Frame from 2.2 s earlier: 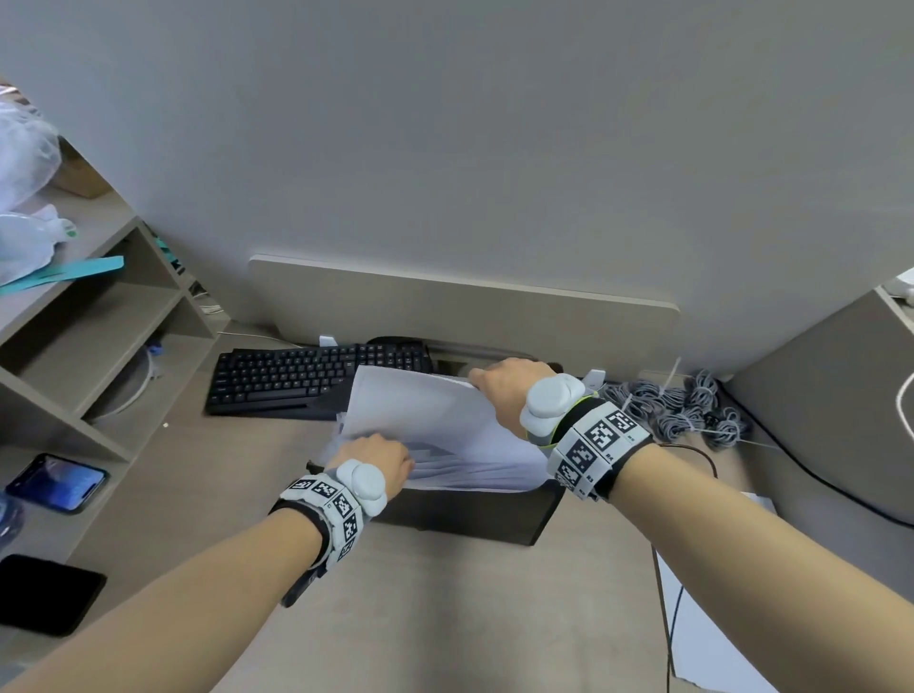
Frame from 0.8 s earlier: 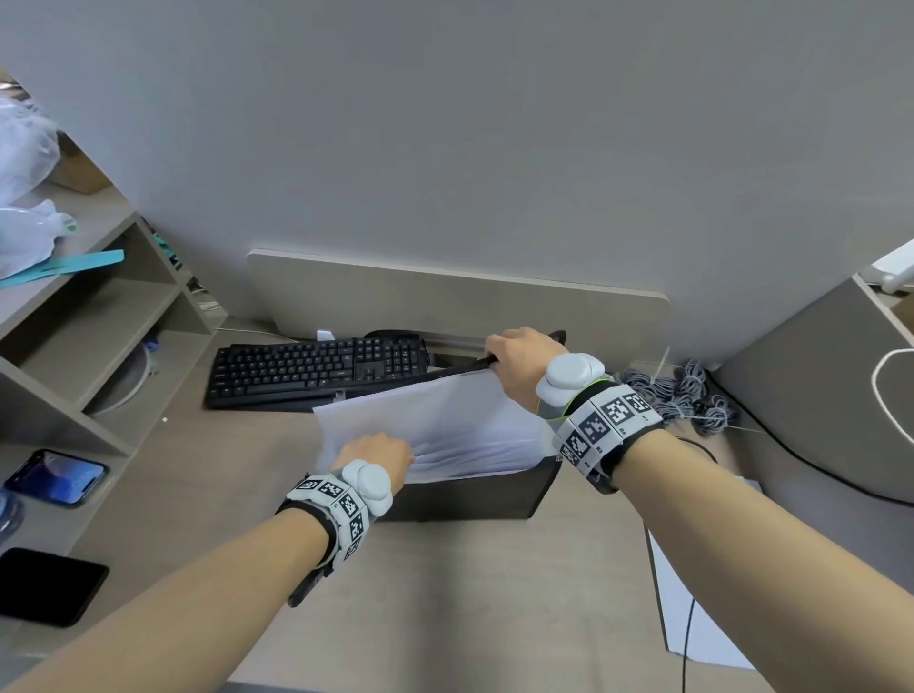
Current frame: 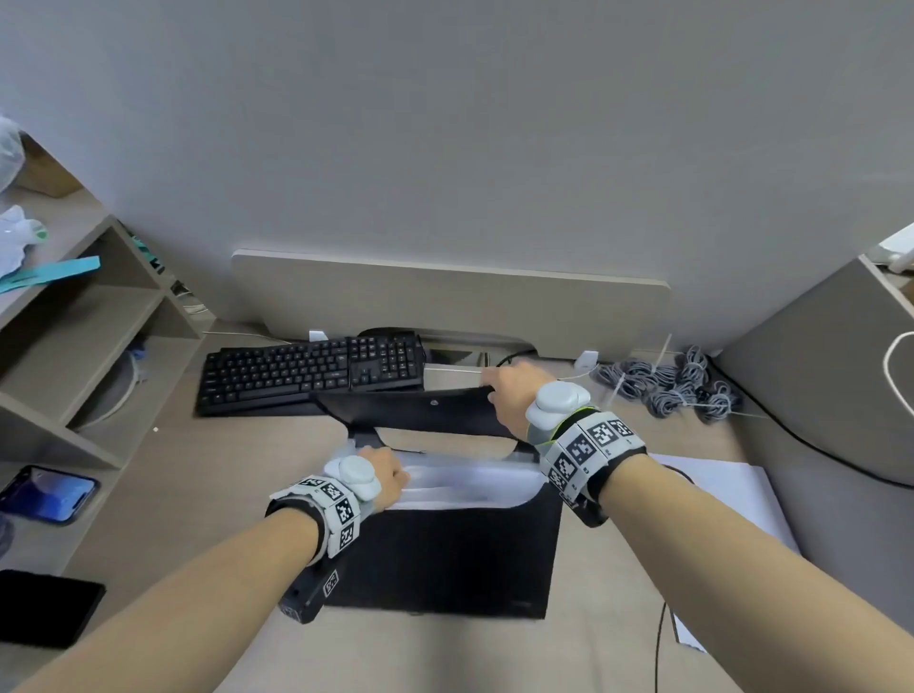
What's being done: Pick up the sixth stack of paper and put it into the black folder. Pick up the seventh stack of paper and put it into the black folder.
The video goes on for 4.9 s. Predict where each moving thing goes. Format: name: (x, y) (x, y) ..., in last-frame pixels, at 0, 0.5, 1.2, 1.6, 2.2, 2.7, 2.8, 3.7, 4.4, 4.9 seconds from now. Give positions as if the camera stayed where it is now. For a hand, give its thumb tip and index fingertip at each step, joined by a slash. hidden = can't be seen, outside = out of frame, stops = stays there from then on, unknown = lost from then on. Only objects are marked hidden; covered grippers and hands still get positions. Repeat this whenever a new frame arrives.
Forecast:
black expanding folder: (440, 522) (445, 553) (415, 512) stops
stack of white paper: (735, 514) (735, 514) (735, 514) (718, 535) (707, 529) (696, 530) (702, 528) (704, 534) (716, 535) (750, 486)
left hand: (396, 468)/(381, 487) (477, 486)/(462, 494) (652, 531)/(642, 541) (658, 531)/(638, 536) (654, 530)/(646, 526) (649, 528)/(611, 519) (655, 529)/(637, 520) (641, 524)/(622, 513) (656, 520)/(647, 506) (663, 487)/(677, 476)
right hand: (501, 395)/(496, 397) (579, 450)/(566, 445) (782, 572)/(781, 571) (758, 575)/(756, 574) (769, 564)/(773, 558) (770, 568)/(775, 562) (764, 567)/(768, 563) (763, 567)/(769, 561) (757, 556)/(768, 553) (783, 526)/(794, 525)

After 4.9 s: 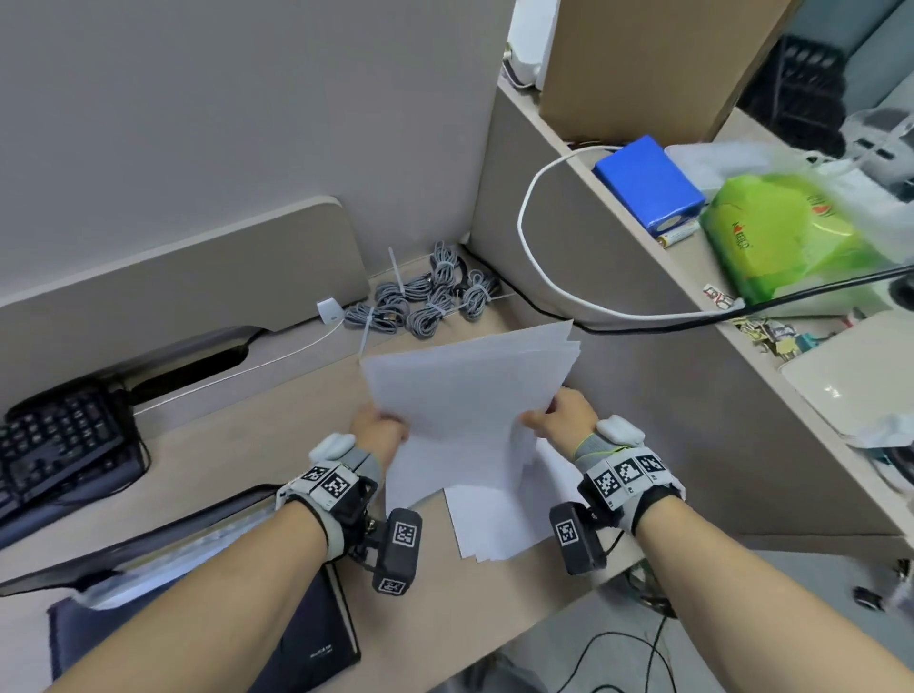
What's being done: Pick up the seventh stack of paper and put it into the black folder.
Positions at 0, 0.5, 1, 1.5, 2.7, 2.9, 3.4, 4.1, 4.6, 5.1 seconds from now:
black expanding folder: (164, 593) (164, 593) (164, 593) (164, 593) (206, 619) (177, 564) (157, 528) (140, 553) (152, 554) (150, 550)
stack of white paper: (464, 407) (479, 408) (440, 397) (229, 512) (84, 483) (12, 430) outside outside outside outside
left hand: (401, 441)/(404, 427) (410, 442)/(415, 420) (389, 452)/(387, 427) (205, 576)/(192, 568) (103, 612)/(98, 583) (43, 598)/(34, 568) (50, 661)/(43, 617) (0, 567)/(14, 559) (75, 580)/(75, 571) (58, 575)/(66, 569)
right hand: (522, 420)/(528, 415) (540, 431)/(529, 417) (491, 420)/(493, 415) (293, 486)/(311, 497) (145, 440)/(158, 438) (85, 384)/(95, 387) (30, 370)/(46, 371) (40, 360)/(52, 365) (50, 369)/(57, 377) (55, 369)/(41, 383)

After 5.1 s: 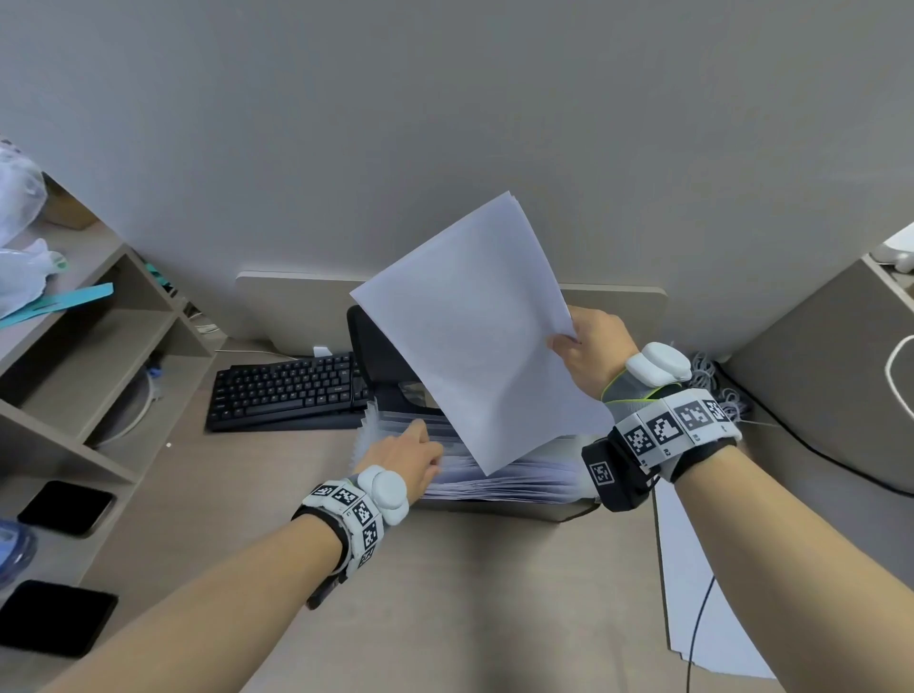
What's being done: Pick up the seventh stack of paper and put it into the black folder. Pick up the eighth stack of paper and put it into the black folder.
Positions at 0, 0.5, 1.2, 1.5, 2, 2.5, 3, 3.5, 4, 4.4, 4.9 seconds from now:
black expanding folder: (468, 479) (470, 479) (473, 478) (474, 476) (477, 478) (472, 481) (463, 485) (460, 465) (441, 564) (432, 592) (379, 549)
stack of white paper: (480, 334) (486, 335) (489, 331) (484, 328) (475, 344) (462, 404) (441, 419) (470, 442) hidden hidden hidden
left hand: (434, 462)/(430, 461) (423, 489)/(425, 482) (441, 470)/(451, 471) (455, 468)/(440, 459) (443, 496)/(432, 463) (428, 475)/(411, 461) (420, 472)/(405, 465) (417, 479)/(418, 465) (388, 519)/(384, 506) (467, 522)/(457, 521) (635, 543)/(629, 560)
right hand: (563, 339)/(560, 344) (565, 335)/(559, 340) (567, 329)/(560, 334) (562, 328)/(556, 336) (551, 344)/(546, 348) (541, 378)/(521, 375) (514, 399)/(492, 389) (490, 359)/(495, 356) (487, 439)/(480, 435) (577, 495)/(584, 486) (772, 590)/(778, 580)

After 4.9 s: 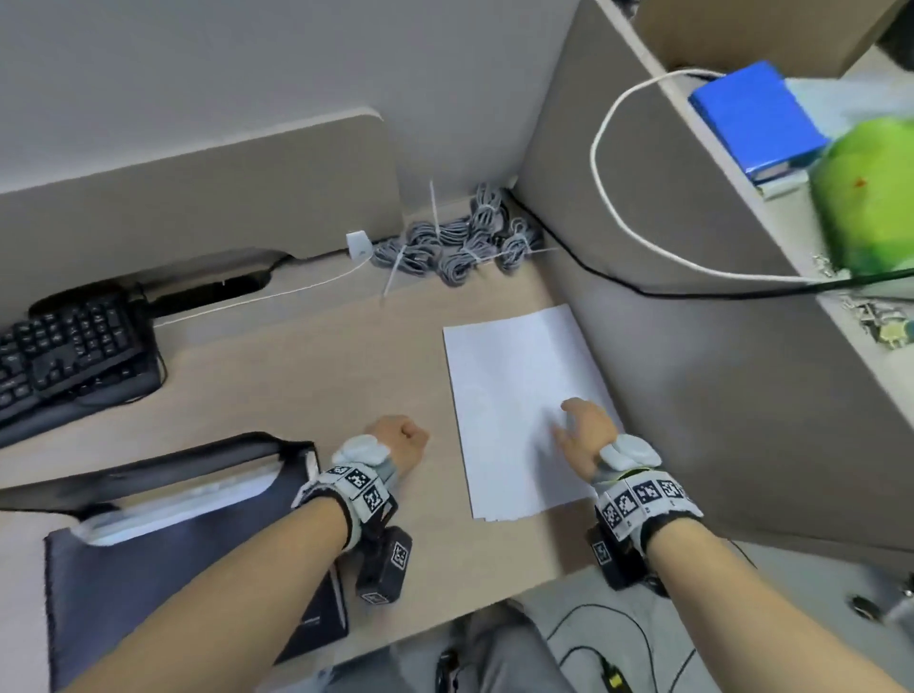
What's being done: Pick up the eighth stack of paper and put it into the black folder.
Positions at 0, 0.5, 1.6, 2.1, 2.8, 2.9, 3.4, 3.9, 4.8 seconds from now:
black expanding folder: (171, 550) (171, 550) (171, 550) (171, 550) (171, 550) (171, 550) (171, 550) (171, 550) (231, 561)
stack of white paper: (521, 412) (514, 407) (497, 416) (492, 387) (495, 374) (495, 372) (346, 418) (140, 475) (57, 444)
left hand: (424, 432)/(416, 455) (456, 423)/(442, 442) (457, 430)/(446, 422) (434, 414)/(425, 404) (429, 401)/(432, 391) (430, 401)/(430, 392) (290, 472)/(284, 464) (159, 515)/(147, 529) (109, 540)/(110, 540)
right hand: (554, 428)/(565, 412) (557, 432)/(563, 421) (549, 426)/(559, 421) (553, 419)/(555, 415) (552, 415)/(545, 393) (547, 410)/(541, 388) (399, 425)/(395, 405) (214, 448)/(209, 431) (150, 396)/(154, 390)

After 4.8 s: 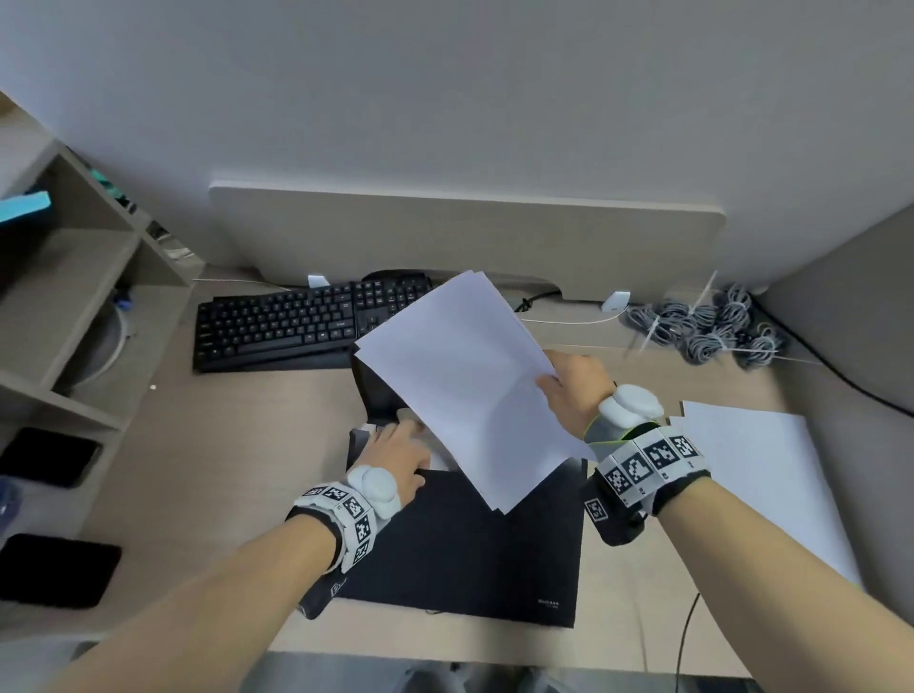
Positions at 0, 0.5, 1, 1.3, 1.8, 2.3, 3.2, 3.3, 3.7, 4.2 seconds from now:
black expanding folder: (464, 532) (466, 415) (463, 417) (466, 415) (473, 416) (473, 416) (483, 425) stops
stack of white paper: (474, 389) (499, 276) (488, 282) (494, 280) (495, 277) (497, 275) (505, 278) stops
left hand: (423, 474)/(421, 474) (406, 428)/(409, 431) (443, 422)/(422, 375) (444, 421)/(419, 399) (432, 410)/(432, 385) (424, 439)/(443, 427) (469, 436)/(464, 423) (468, 436)/(464, 421) (460, 418)/(458, 412) (466, 430)/(442, 439)
right hand: (548, 377)/(537, 373) (597, 271)/(597, 281) (585, 270)/(585, 280) (591, 267)/(589, 276) (592, 267)/(595, 278) (594, 267)/(593, 278) (605, 268)/(612, 280) stops

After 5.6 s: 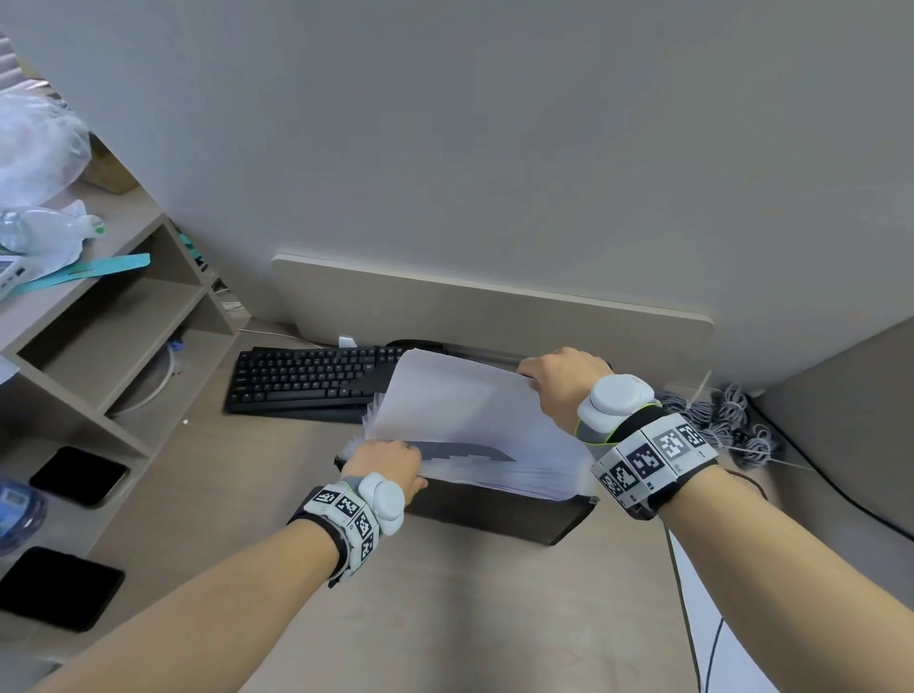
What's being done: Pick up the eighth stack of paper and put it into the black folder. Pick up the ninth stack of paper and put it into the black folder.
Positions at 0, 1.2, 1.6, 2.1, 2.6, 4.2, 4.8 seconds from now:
black expanding folder: (468, 486) (465, 472) (456, 543) (442, 576) (391, 538) stops
stack of white paper: (471, 412) (479, 461) hidden hidden hidden hidden hidden
stack of white paper: (717, 636) (717, 636) (717, 636) (717, 636) (717, 636) (762, 598) (762, 594)
left hand: (423, 475)/(402, 463) (409, 491)/(418, 483) (381, 519)/(382, 521) (448, 516)/(438, 506) (632, 563)/(621, 574) (659, 573)/(626, 561) (663, 568)/(640, 556)
right hand: (552, 381)/(535, 389) (523, 360)/(523, 367) (514, 409)/(506, 409) (544, 489)/(537, 484) (763, 593)/(756, 590) (788, 633)/(786, 623) (781, 627)/(786, 620)

